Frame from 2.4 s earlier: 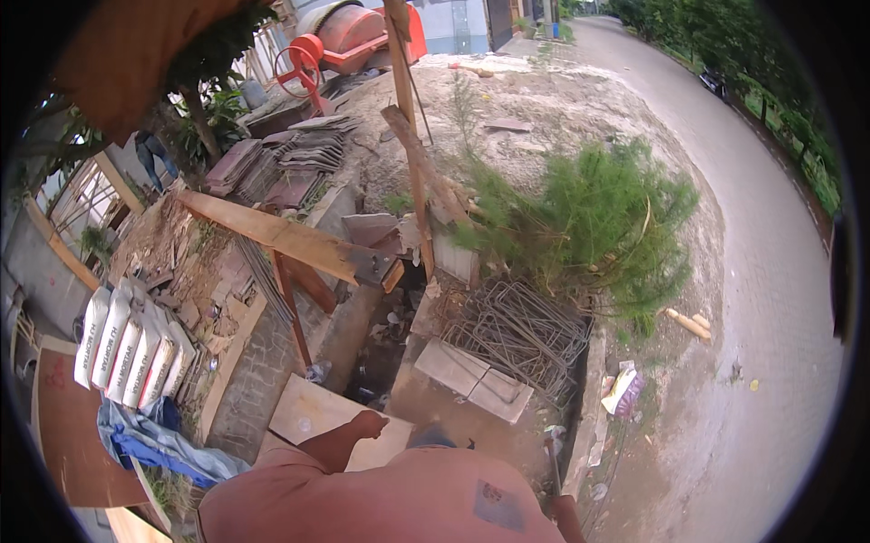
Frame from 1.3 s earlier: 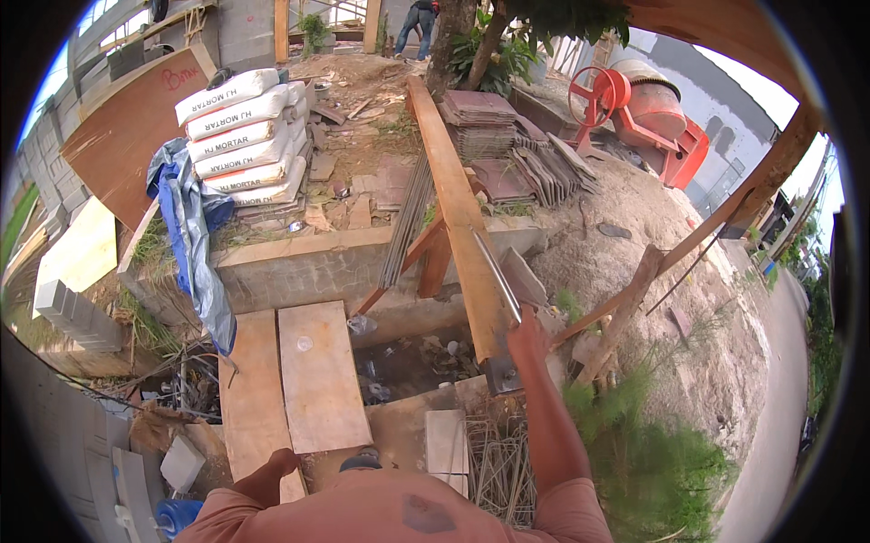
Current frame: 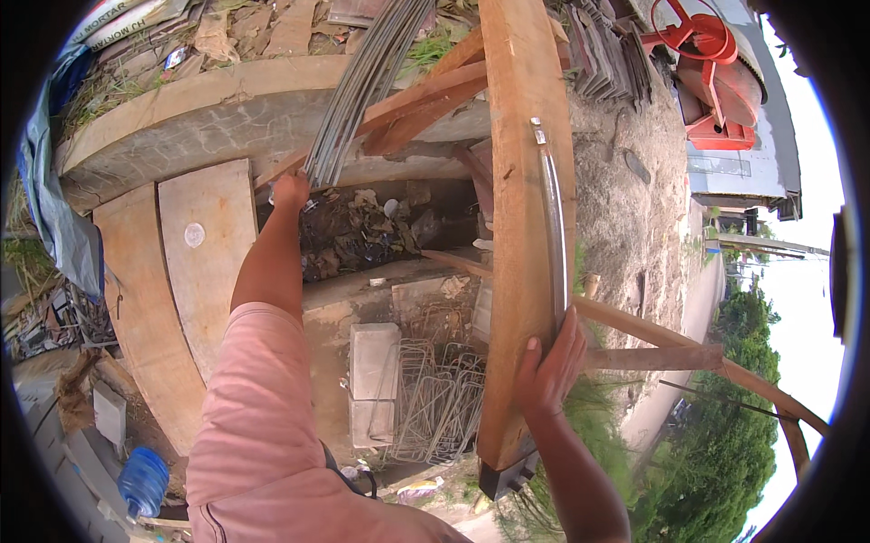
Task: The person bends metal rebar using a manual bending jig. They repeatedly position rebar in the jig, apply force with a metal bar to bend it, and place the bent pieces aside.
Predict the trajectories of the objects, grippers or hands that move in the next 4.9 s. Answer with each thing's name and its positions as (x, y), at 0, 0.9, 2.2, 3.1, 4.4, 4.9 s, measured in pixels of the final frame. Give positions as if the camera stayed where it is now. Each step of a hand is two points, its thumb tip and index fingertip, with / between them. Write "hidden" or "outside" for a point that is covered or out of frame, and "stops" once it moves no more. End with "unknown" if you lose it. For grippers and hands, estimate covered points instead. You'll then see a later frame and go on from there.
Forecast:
chrome rebar bending bar: (555, 224) (543, 218) (517, 208) (470, 495) (505, 450) (473, 510)
thin steel rebar rod: (347, 88) (273, 254) (247, 403) (495, 480) (507, 423) (492, 397)
left hand: (301, 174)/(293, 171) (265, 389)/(264, 396) (236, 439)/(247, 449) (495, 485)/(492, 488) (468, 445)/(455, 429) (525, 322)/(521, 281)
right hand: (532, 340)/(572, 307) (526, 318)/(563, 290) (512, 266)/(520, 265) (440, 523)/(439, 524) (477, 490)/(480, 487) outside/(468, 541)

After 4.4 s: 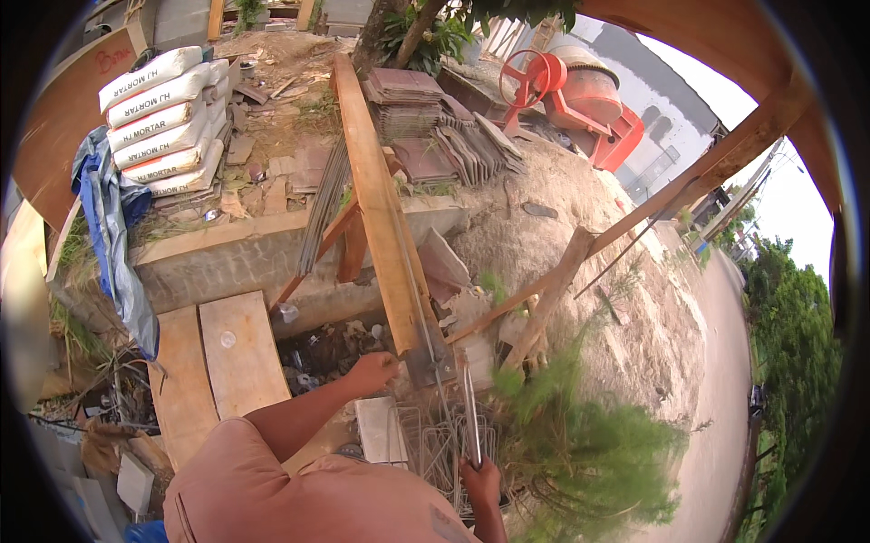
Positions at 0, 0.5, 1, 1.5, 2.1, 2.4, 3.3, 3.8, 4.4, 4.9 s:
chrome rebar bending bar: (470, 411) (490, 512) (499, 480) (489, 489) (490, 470) (490, 472) (480, 484) (476, 445) (500, 405) (499, 397)
thin steel rebar rod: (430, 350) (431, 360) (432, 367) (430, 359) (429, 356) (428, 358) (424, 373) stops
left hand: (402, 368)/(397, 369) (420, 289)/(407, 268) (421, 293)/(409, 269) (424, 296)/(415, 273) (424, 296)/(415, 273) (423, 297)/(415, 272) (419, 296)/(408, 275) (418, 297)/(407, 273) (421, 298)/(411, 278) (417, 295)/(405, 271)
right hand: (463, 461)/(469, 464) outside (469, 521)/(472, 522) (464, 530)/(470, 534) (463, 519)/(466, 519) (456, 517)/(462, 517) (453, 521)/(462, 532) (493, 489)/(502, 496) (536, 406)/(537, 402) (529, 394)/(531, 393)

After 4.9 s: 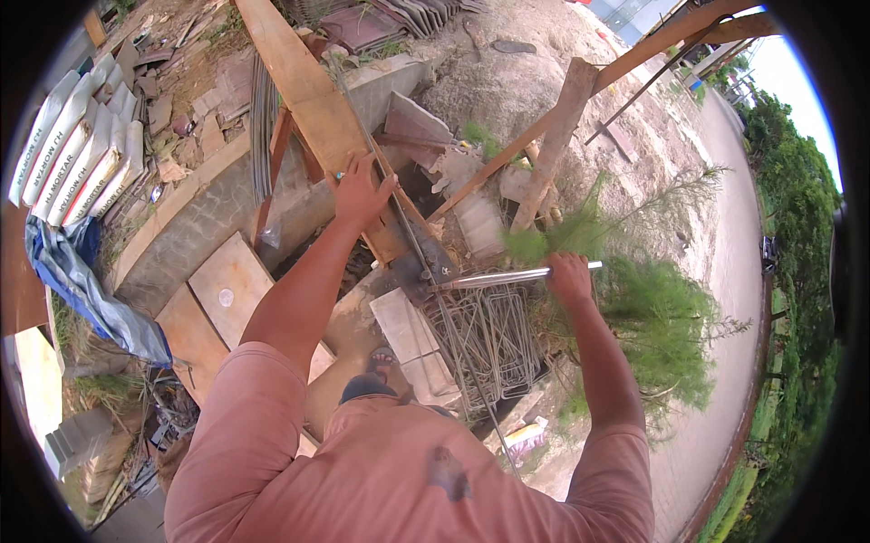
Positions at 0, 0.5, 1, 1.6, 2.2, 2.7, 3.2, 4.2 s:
chrome rebar bending bar: (517, 276) (495, 250) (485, 244) (484, 227) (524, 235) (487, 310) (483, 323) (446, 359)
thin steel rebar rod: (428, 271) (419, 269) (419, 263) (422, 275) (438, 374) (417, 261) (410, 254) (436, 253)
left hand: (388, 182)/(365, 158) (399, 387)/(400, 379) (477, 382)/(481, 388) (495, 431)/(497, 425) (470, 530)/outside (279, 491)/(271, 492) (266, 493)/(259, 496) (179, 366)/(175, 364)
right hand: (551, 268)/(553, 266) (560, 257)/(563, 254) (557, 252)/(561, 250) (550, 245)/(555, 239) (564, 261)/(572, 251) (521, 351)/(534, 350) (514, 363)/(528, 367) (443, 427)/(455, 431)

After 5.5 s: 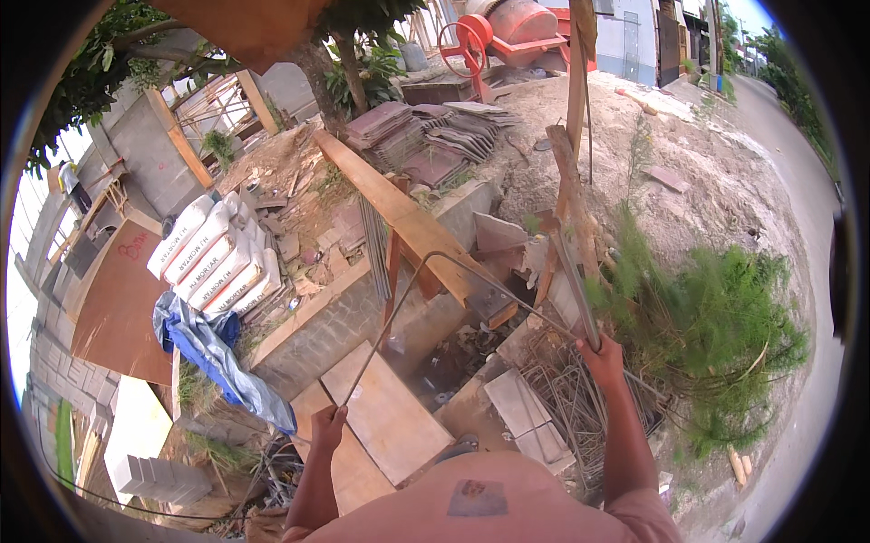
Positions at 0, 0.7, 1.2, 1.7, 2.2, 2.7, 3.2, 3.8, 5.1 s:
chrome rebar bending bar: (576, 291) (576, 338) (572, 335) (570, 340) (551, 333) (572, 344) (585, 351) (572, 309) (570, 295)
thin steel rebar rod: (438, 254) (479, 287) (478, 276) (478, 277) (478, 282) (481, 281) (482, 281) (479, 285) (479, 275)
left hand: (344, 407)/(340, 421) (359, 358)/(346, 369) (356, 336)/(343, 344) (363, 332)/(350, 341) (355, 330)/(345, 341) (361, 329)/(350, 341) (358, 334)/(346, 344) (356, 336)/(345, 347) (391, 397)/(384, 384)
right hand: (581, 341)/(589, 343) (566, 395)/(579, 401) (555, 394)/(568, 403) (557, 395)/(568, 404) (542, 383)/(554, 391) (575, 394)/(590, 401) (628, 356)/(630, 352) (605, 291)/(604, 286) (604, 292)/(606, 290)

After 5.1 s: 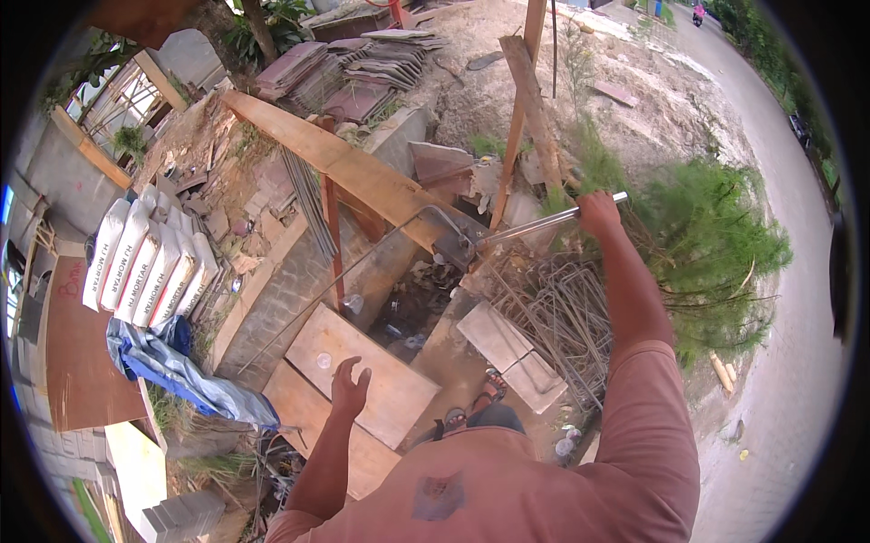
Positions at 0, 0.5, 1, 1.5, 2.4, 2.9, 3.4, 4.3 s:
chrome rebar bending bar: (544, 221) (539, 212) (543, 206) (529, 268) (518, 303) (538, 308) (511, 305) (550, 307)
thin steel rebar rod: (442, 213) (442, 213) (461, 233) (439, 210) (472, 206) (485, 217) (485, 201) (495, 212)
left hand: (369, 372)/(358, 359) (408, 477)/(408, 471) (578, 438)/(589, 456) (418, 437)/(418, 457) (345, 381)/(336, 388) (340, 369)/(331, 381) (328, 342)/(318, 352) (328, 320)/(326, 338)
right hand: (582, 215)/(583, 213) (572, 204)/(577, 201) (585, 213)/(582, 203) (575, 295)/(588, 289) (547, 361)/(568, 370) (563, 374)/(579, 380) (528, 380)/(546, 391) (556, 381)/(568, 388)

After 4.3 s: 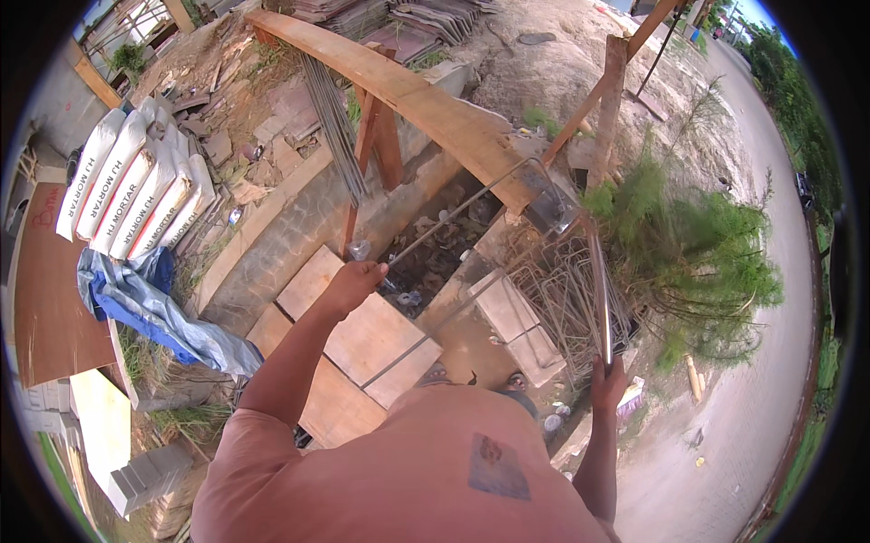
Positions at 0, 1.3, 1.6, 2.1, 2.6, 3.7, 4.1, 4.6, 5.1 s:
chrome rebar bending bar: (601, 288) (668, 299) (666, 262) (634, 206) (623, 212) (595, 174) (616, 200) (608, 238) (625, 175)
thin steel rebar rod: (552, 186) (544, 253) (550, 296) (534, 257) (533, 297) (536, 251) (524, 312) (524, 350) (564, 251)
left hand: (387, 268)/(378, 288) outside outside outside outside outside (393, 43)/(372, 57) (394, 85)/(385, 87) outside
right hand: (598, 357)/(606, 364) (610, 356)/(607, 363) (621, 317)/(617, 327) (606, 232)/(599, 244) (593, 228)/(584, 241) (580, 194)/(578, 207) (605, 233)/(592, 233) (600, 272)/(585, 272) (611, 227)/(603, 215)

